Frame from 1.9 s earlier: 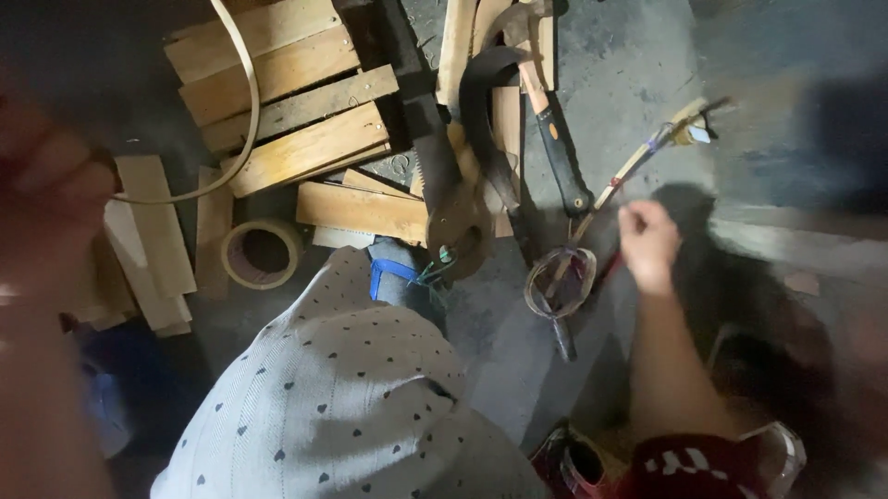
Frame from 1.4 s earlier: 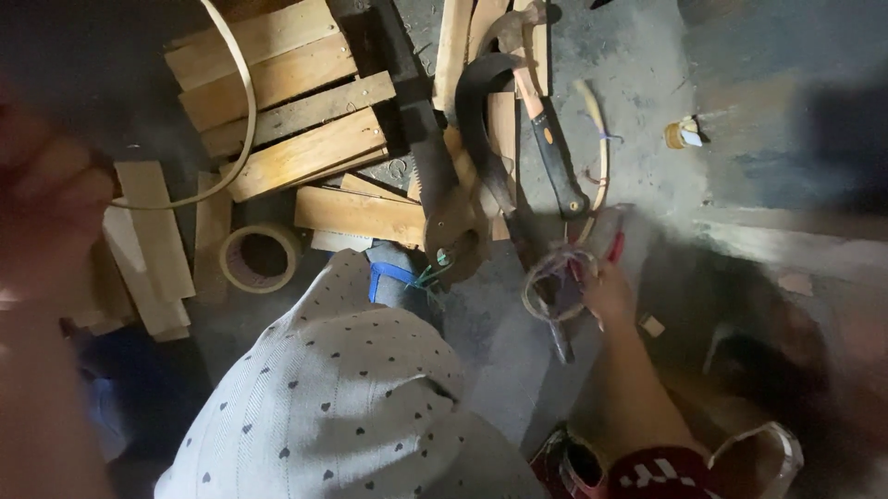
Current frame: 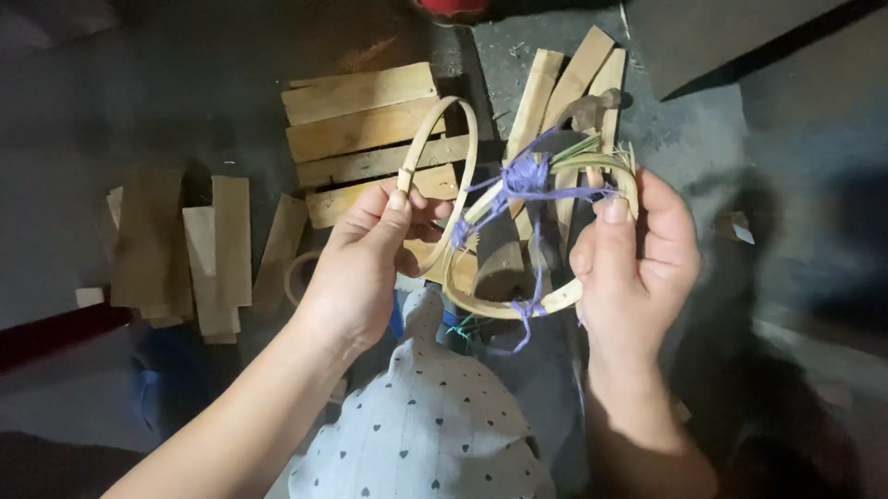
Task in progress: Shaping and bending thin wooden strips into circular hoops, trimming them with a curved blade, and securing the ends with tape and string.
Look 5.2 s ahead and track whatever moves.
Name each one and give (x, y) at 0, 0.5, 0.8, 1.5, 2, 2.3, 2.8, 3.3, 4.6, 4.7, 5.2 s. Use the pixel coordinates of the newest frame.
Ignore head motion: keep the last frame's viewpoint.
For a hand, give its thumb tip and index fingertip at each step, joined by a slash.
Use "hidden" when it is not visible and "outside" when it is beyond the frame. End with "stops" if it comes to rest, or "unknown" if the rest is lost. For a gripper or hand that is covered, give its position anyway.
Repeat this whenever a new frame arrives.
plain bamboo strip hoop: (437, 187) (351, 109) (344, 93) (441, 198) (437, 175) (440, 154) (439, 160) (417, 154) (410, 185) (412, 194) (412, 187)
coiled bamboo bundle with purple ties: (538, 233) (453, 162) (449, 148) (482, 227) (480, 215) (484, 212) (470, 211) (459, 202) (456, 202) (461, 207) (450, 206)
piece of purple string: (529, 308) (450, 246) (444, 245) (457, 306) (470, 297) (470, 303) (480, 312) (481, 305) (493, 254) (501, 256) (474, 255)
left hand: (403, 191)/(428, 208) (326, 150)/(356, 157) (325, 123)/(355, 132) (415, 178)/(439, 188) (421, 167)/(443, 181) (428, 155)/(451, 170) (421, 152)/(441, 167) (403, 139)/(426, 156) (391, 150)/(412, 160) (389, 159)/(409, 169) (384, 144)/(406, 158)
right hand: (613, 202)/(623, 170) (554, 180)/(585, 146) (453, 232)/(447, 219) (461, 289)/(466, 300) (486, 273)/(479, 272) (478, 275)/(476, 276) (478, 280)/(486, 285) (468, 270)/(479, 273) (509, 247)/(509, 247) (526, 247)/(523, 248) (486, 258)/(486, 246)

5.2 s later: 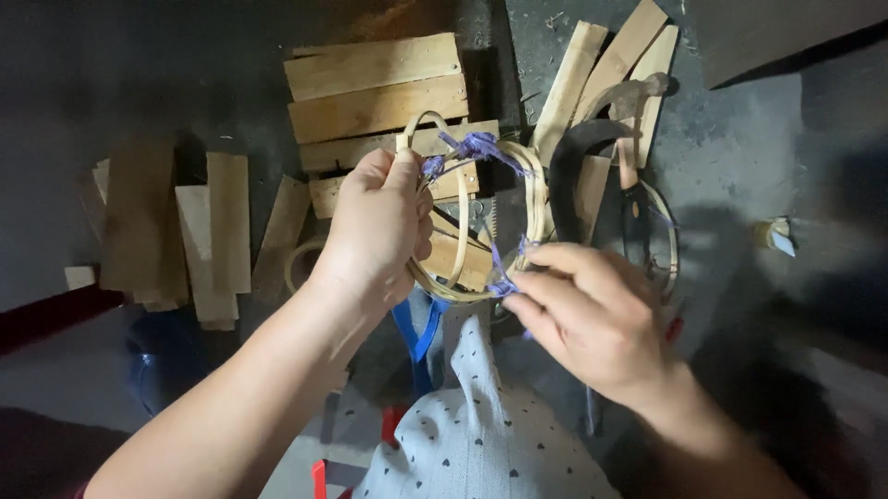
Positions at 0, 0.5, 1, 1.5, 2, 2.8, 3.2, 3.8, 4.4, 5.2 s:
plain bamboo strip hoop: (434, 198) (429, 208) (390, 155) (390, 128) (375, 122) (361, 75) (386, 152) (438, 198) (353, 142) (436, 214)
coiled bamboo bundle with purple ties: (476, 219) (476, 229) (436, 189) (453, 166) (418, 139) (478, 196) (441, 188) (463, 208) (441, 174) (465, 210)
piece of purple string: (502, 286) (512, 305) (475, 268) (506, 271) (460, 239) (496, 281) (467, 268) (485, 279) (510, 261) (498, 276)
left hand: (405, 147)/(429, 163) (397, 155)/(418, 171) (339, 103)/(353, 139) (339, 112)/(367, 133) (296, 99)/(324, 122) (337, 135)/(359, 132) (334, 132)/(361, 149) (374, 152)/(384, 182) (320, 147)/(350, 144) (379, 164)/(383, 188)
right hand: (515, 289)/(518, 277) (544, 319)/(541, 324) (620, 321)/(599, 335) (488, 312)/(486, 305) (522, 332)/(502, 322) (560, 295)/(570, 320) (559, 284)/(534, 277) (514, 286)/(467, 281) (534, 274)/(522, 264) (509, 283)/(507, 214)

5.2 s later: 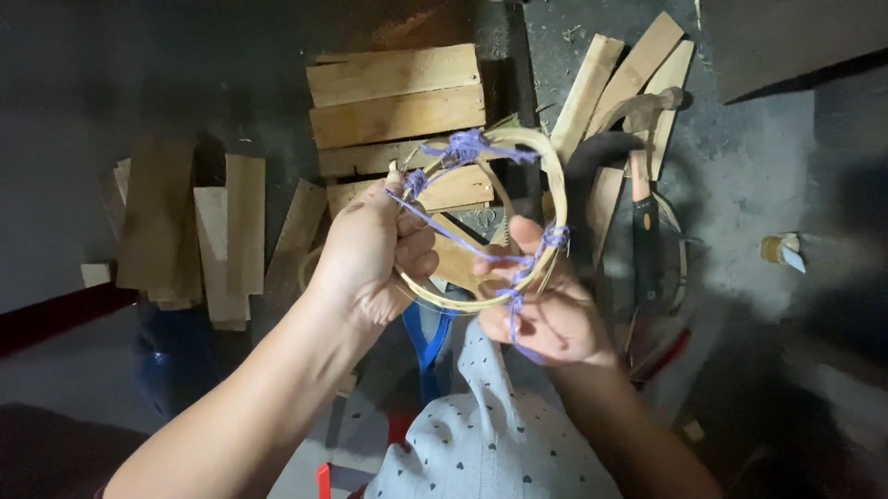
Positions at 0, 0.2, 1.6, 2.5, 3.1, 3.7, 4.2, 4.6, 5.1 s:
plain bamboo strip hoop: (451, 222) (448, 214) (464, 173) (506, 220) (504, 161) (506, 153) (543, 187) (582, 196) (573, 202)
coiled bamboo bundle with purple ties: (480, 219) (473, 217) (526, 256) hidden hidden hidden hidden hidden hidden
piece of purple string: (511, 284) (496, 291) (575, 283) (606, 272) (511, 249) (500, 243) (569, 215) (518, 211) (558, 218)
left hand: (397, 171)/(400, 195) (390, 171)/(392, 191) (445, 201)/(467, 216) (466, 236)/(488, 266) (456, 192)/(478, 207) (478, 188)/(500, 202) (468, 169)/(498, 188) (501, 200)/(526, 225) (536, 229)/(542, 251)
right hand: (521, 292)/(521, 224) (497, 301)/(489, 271) (585, 281)/(554, 276) (599, 264)/(578, 269) (531, 262)/(511, 265) (529, 262)/(480, 232) (564, 214)/(563, 211) (539, 208)/(529, 209) (529, 217)/(522, 221)

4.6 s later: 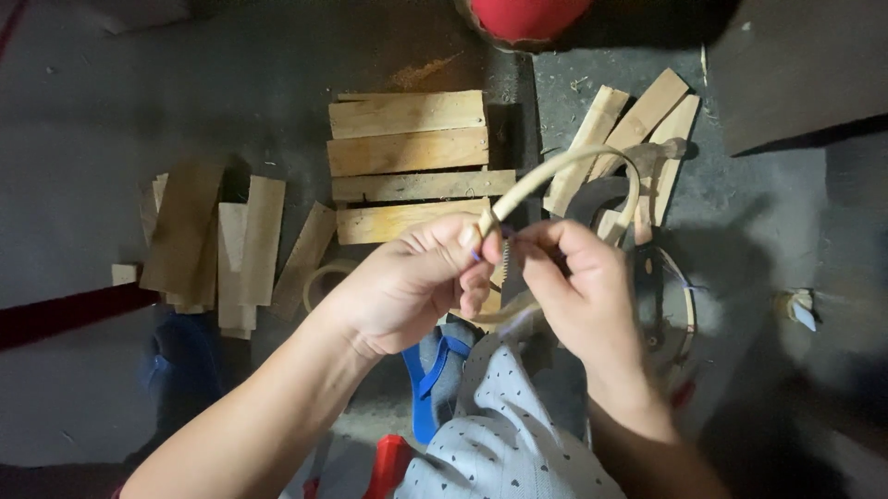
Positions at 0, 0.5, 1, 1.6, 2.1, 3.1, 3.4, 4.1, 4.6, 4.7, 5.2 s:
plain bamboo strip hoop: (552, 233) (545, 238) (511, 238) (529, 227) (529, 234) (496, 221) (503, 252) (501, 267) (503, 244) (503, 245) (473, 229)
piece of purple string: (497, 243) (528, 251) (496, 228) (503, 213) (477, 240) (462, 255) (466, 287) (492, 306) (459, 203) (456, 206) (453, 232)
left hand: (477, 231)/(499, 256) (511, 260)/(517, 282) (485, 252)/(510, 252) (474, 250)/(492, 264) (486, 257)/(495, 270) (463, 246)/(456, 254) (456, 267)/(457, 276) (473, 302)/(491, 312) (439, 227)/(435, 237) (438, 228)/(434, 237) (419, 208)/(412, 218)
right hand: (520, 242)/(511, 242) (500, 249)/(495, 252) (508, 201)/(512, 228) (512, 197)/(516, 222) (498, 243)/(491, 260) (476, 294)/(466, 286) (479, 325)/(473, 333) (472, 251)/(462, 272) (464, 276)/(468, 228) (453, 262)/(490, 182) (452, 252)/(436, 254)

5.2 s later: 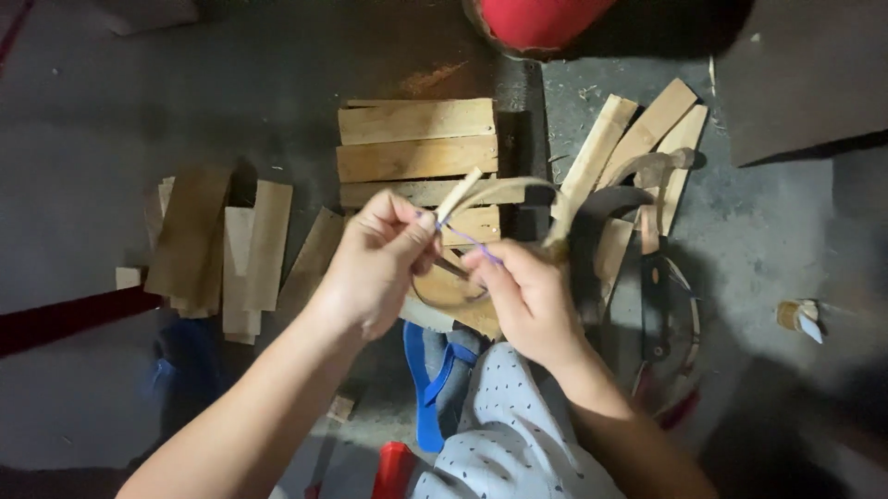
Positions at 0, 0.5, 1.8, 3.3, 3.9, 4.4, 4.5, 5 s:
plain bamboo strip hoop: (488, 238) (501, 277) (499, 267) (492, 273) (464, 246) (480, 284) (482, 283) (463, 251)
piece of purple string: (469, 241) (499, 287) (473, 262) (453, 258) (457, 268) (461, 299) (465, 304) (434, 256)
left hand: (435, 216)/(428, 226) (482, 285)/(484, 297) (452, 245)/(458, 253) (443, 255)/(460, 251) (429, 261)/(449, 251) (462, 311)/(467, 284) (465, 308)/(471, 290) (422, 246)/(429, 248)
right hand: (468, 261)/(451, 262) (528, 242)/(522, 271) (484, 274)/(482, 288) (489, 269)/(476, 269) (488, 273)/(462, 274) (474, 250)/(467, 259) (469, 252)/(463, 262) (446, 283)/(436, 243)

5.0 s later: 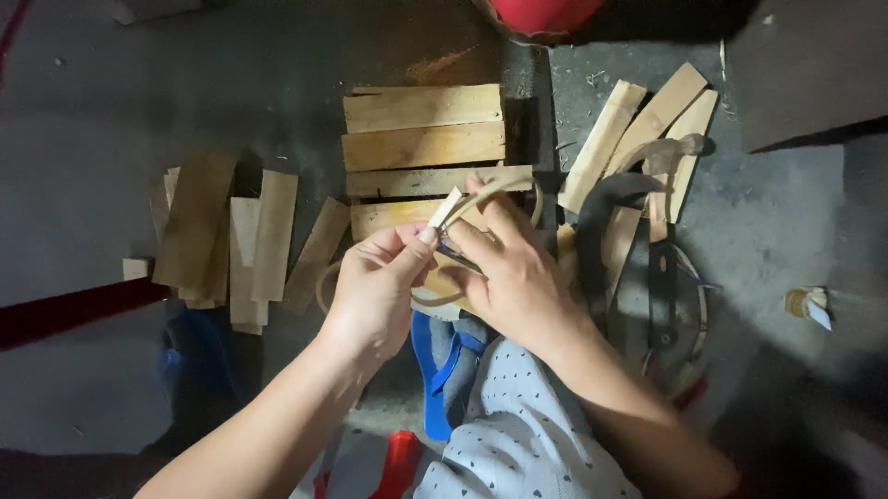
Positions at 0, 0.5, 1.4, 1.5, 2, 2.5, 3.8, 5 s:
plain bamboo strip hoop: (472, 236) (478, 230) (466, 244) (471, 240) (454, 222) (457, 215) (462, 221) (516, 264)
piece of purple string: (443, 241) (462, 263) (447, 269) (450, 270) (440, 256) (451, 257) (460, 253) (447, 255)
left hand: (431, 231)/(438, 233) (457, 267)/(458, 258) (428, 235)/(438, 234) (434, 239)/(443, 230) (429, 240)/(430, 233) (445, 256)/(443, 250) (435, 236)/(433, 236) (461, 253)/(464, 242)
right hand: (455, 268)/(445, 228) (496, 260)/(478, 272) (498, 211)/(481, 216) (451, 248)/(444, 238) (469, 221)/(435, 241) (458, 218)/(457, 249) (476, 223)/(441, 238) (471, 250)/(458, 271)

